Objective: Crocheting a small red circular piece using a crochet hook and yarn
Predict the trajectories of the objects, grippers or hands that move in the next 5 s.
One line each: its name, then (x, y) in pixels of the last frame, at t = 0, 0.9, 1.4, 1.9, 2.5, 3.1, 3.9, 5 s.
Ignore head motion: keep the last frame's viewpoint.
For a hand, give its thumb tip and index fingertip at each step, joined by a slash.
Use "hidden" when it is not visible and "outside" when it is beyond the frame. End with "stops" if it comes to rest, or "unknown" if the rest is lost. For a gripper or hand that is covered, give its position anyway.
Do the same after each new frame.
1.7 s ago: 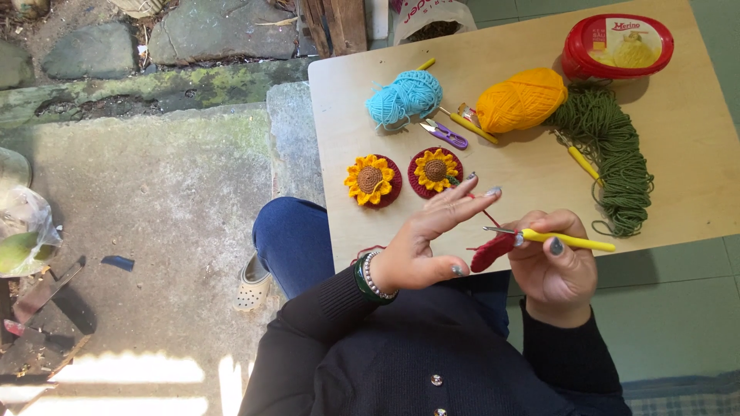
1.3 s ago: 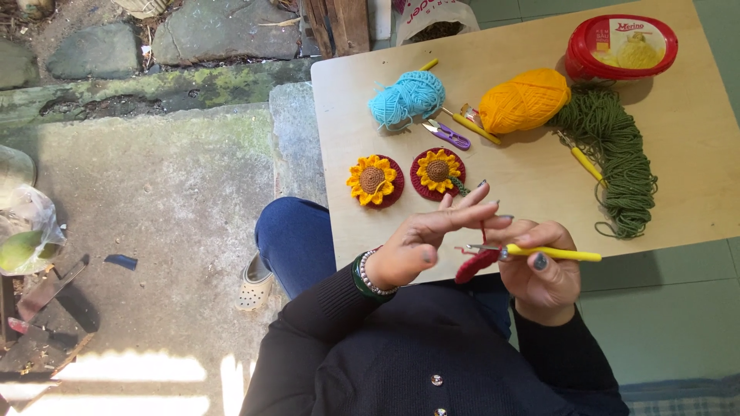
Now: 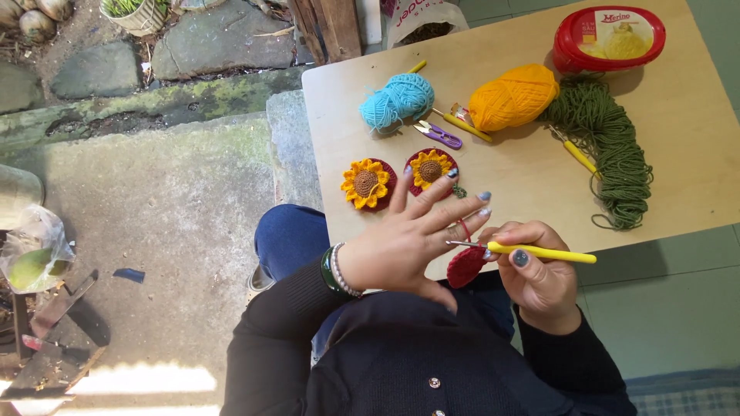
yellow-handled crochet hook: (525, 251) (549, 220) (538, 223) (538, 241) (534, 254) (508, 228) (495, 222) (482, 230)
small red crochet circle: (466, 266) (495, 234) (482, 236) (473, 230) (482, 239) (453, 226) (443, 219) (446, 215)
left hand: (453, 316)/(485, 215) (454, 192)/(498, 207) (443, 197)/(480, 215) (491, 238)/(500, 192) (487, 237)/(499, 202) (466, 219)/(470, 174) (450, 213)/(441, 169) (449, 209)/(426, 169)
right hand: (515, 255)/(502, 243) (545, 222)/(535, 209) (529, 224)/(519, 211) (527, 238)/(521, 222) (534, 261)/(522, 244) (505, 232)/(493, 212) (496, 227)/(484, 205) (480, 229)/(473, 210)

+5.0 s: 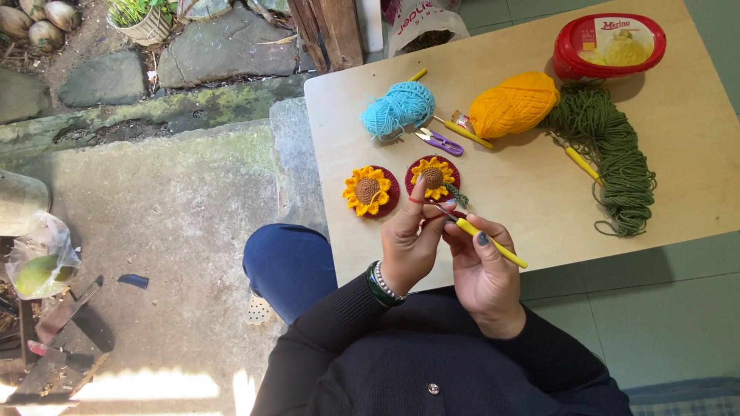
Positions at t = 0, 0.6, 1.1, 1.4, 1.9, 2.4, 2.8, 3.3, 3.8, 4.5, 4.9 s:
yellow-handled crochet hook: (481, 237) (513, 260) (526, 279) (532, 284) (507, 252) (510, 247) (499, 242) (523, 267) (520, 278) (528, 289) (534, 291)
small red crochet circle: (445, 222) (448, 247) (441, 265) (435, 274) (454, 256) (452, 245) (448, 235) (448, 259) (449, 261) (436, 268) (428, 275)
left hand: (448, 216)/(425, 177) (456, 248)/(452, 192) (451, 261)/(466, 212) (449, 268)/(475, 233) (464, 252)/(472, 210) (462, 241)/(461, 192) (461, 230)/(455, 189) (453, 256)/(458, 208) (458, 265)/(472, 217) (446, 267)/(470, 227) (440, 276)/(472, 254)
right hand: (479, 236)/(472, 217) (495, 267)/(490, 261) (504, 282)/(497, 282) (524, 290)/(504, 291) (508, 254)/(492, 242) (503, 245)/(491, 231) (496, 242)/(490, 225) (502, 275)/(496, 268) (500, 281)/(492, 277) (516, 292)/(501, 290) (527, 302)/(509, 299)

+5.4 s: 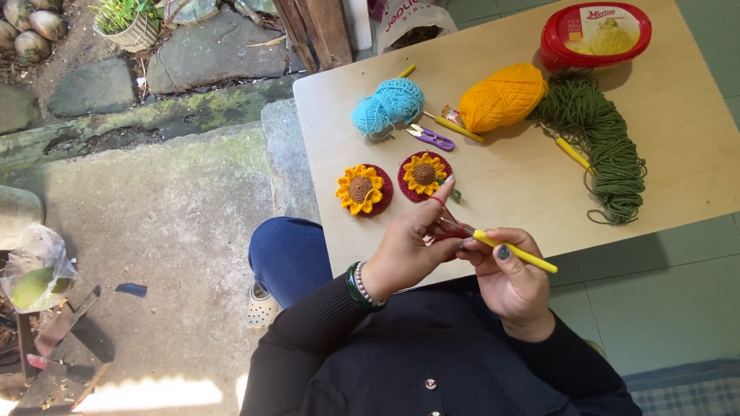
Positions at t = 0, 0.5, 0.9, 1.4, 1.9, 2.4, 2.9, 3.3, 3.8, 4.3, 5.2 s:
yellow-handled crochet hook: (503, 246) (495, 233) (500, 243) (497, 227) (515, 227) (515, 226) (506, 222) (494, 224) stops
small red crochet circle: (451, 239) (450, 236) (455, 232) (450, 251) (447, 252) (445, 250) (439, 237) (439, 236) (440, 241) (439, 239) (440, 249)
left hand: (467, 244)/(456, 179) (456, 242)/(447, 191) (465, 234)/(462, 194) (453, 251)/(459, 206) (449, 254)/(462, 213) (449, 254)/(461, 213) (445, 238)/(452, 197) (432, 226)/(434, 187) (425, 225)/(432, 184) (444, 240)/(445, 191) (441, 242)/(447, 191)
right hand: (500, 248)/(490, 235) (500, 239)/(492, 221) (493, 243)/(491, 229) (508, 221)/(495, 223) (517, 226)/(501, 227) (515, 226)/(501, 226) (507, 218)/(492, 215) (497, 222)/(481, 215) (502, 219)/(486, 213) stops

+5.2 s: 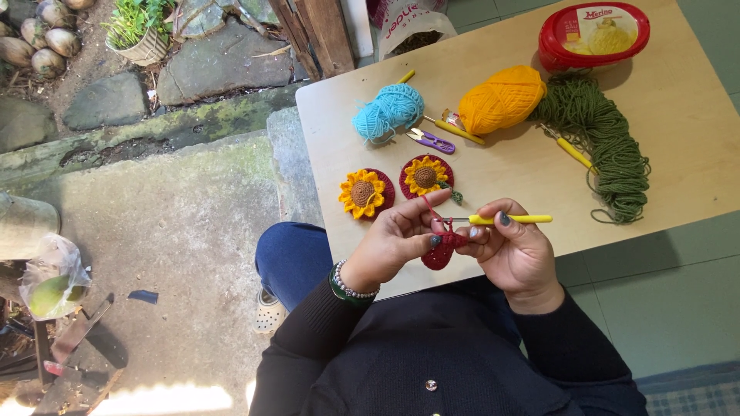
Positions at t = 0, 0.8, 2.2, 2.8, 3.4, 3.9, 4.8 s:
yellow-handled crochet hook: (495, 220) (497, 225) (490, 233) (521, 233) (467, 257) (476, 274) (495, 228)
small red crochet circle: (441, 250) (440, 246) (444, 252) (439, 246) (442, 230) (432, 230) (442, 236)
left hand: (441, 243)/(446, 192) (437, 245)/(443, 193) (445, 252)/(455, 198) (441, 250)/(451, 197) (443, 235)/(440, 184) (430, 232)/(444, 193) (451, 238)/(455, 213)
right hand: (501, 217)/(487, 212) (502, 223)/(486, 219) (500, 226)/(483, 228) (510, 233)/(492, 235) (457, 252)/(449, 239) (458, 271)/(452, 262) (500, 225)/(485, 219)

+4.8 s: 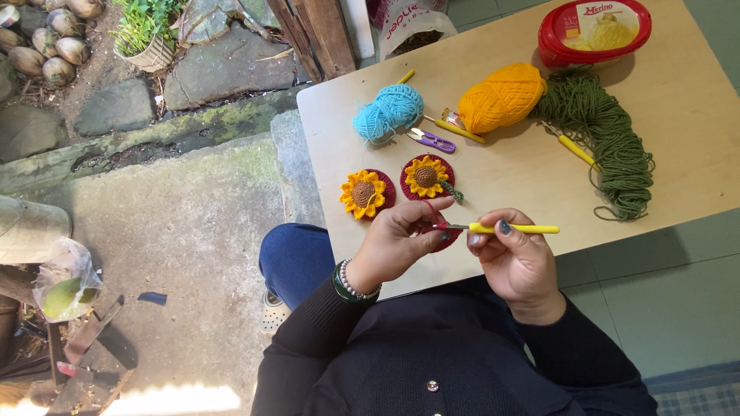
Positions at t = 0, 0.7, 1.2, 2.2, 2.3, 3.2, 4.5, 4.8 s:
yellow-handled crochet hook: (495, 228) (489, 225) (498, 218) (489, 223) (485, 223) (516, 249) (485, 227) (496, 232)
small red crochet circle: (441, 236) (440, 231) (440, 229) (429, 212) (430, 212) (429, 240) (434, 230) (432, 227)
left hand: (450, 238)/(454, 213) (454, 244)/(444, 184) (456, 243)/(445, 178) (444, 215)/(428, 174) (445, 213)/(426, 173) (448, 248)/(448, 194) (451, 234)/(440, 185) (452, 229)/(436, 179)
right hand: (499, 225)/(484, 218) (489, 220)/(474, 212) (494, 216)/(481, 208) (485, 219)/(476, 205) (481, 219)/(475, 204) (495, 261)/(487, 254) (490, 223)/(478, 215) (489, 226)/(480, 217)

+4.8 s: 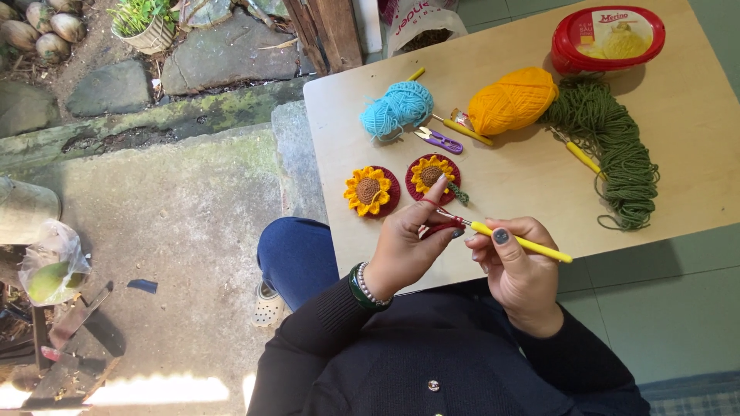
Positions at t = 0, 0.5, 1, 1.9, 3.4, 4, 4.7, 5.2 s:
yellow-handled crochet hook: (505, 236) (502, 246) (521, 260) (513, 275) (498, 241) (499, 255) (516, 239) (539, 249)
small red crochet circle: (441, 228) (445, 240) (439, 243) (446, 249) (453, 236) (451, 237) (450, 254) (448, 250)
left hand: (460, 231)/(448, 179) (461, 248)/(456, 192) (458, 255)/(463, 209) (460, 261)/(469, 198) (468, 243)/(474, 204) (460, 249)/(468, 192) (454, 254)/(465, 215) (451, 254)/(465, 219)
right hand: (498, 230)/(489, 220) (495, 252)/(486, 244) (508, 266)/(502, 260) (495, 275)/(490, 273) (501, 242)/(492, 233) (491, 255)/(485, 245) (524, 239)/(509, 237) (526, 249)/(509, 249)

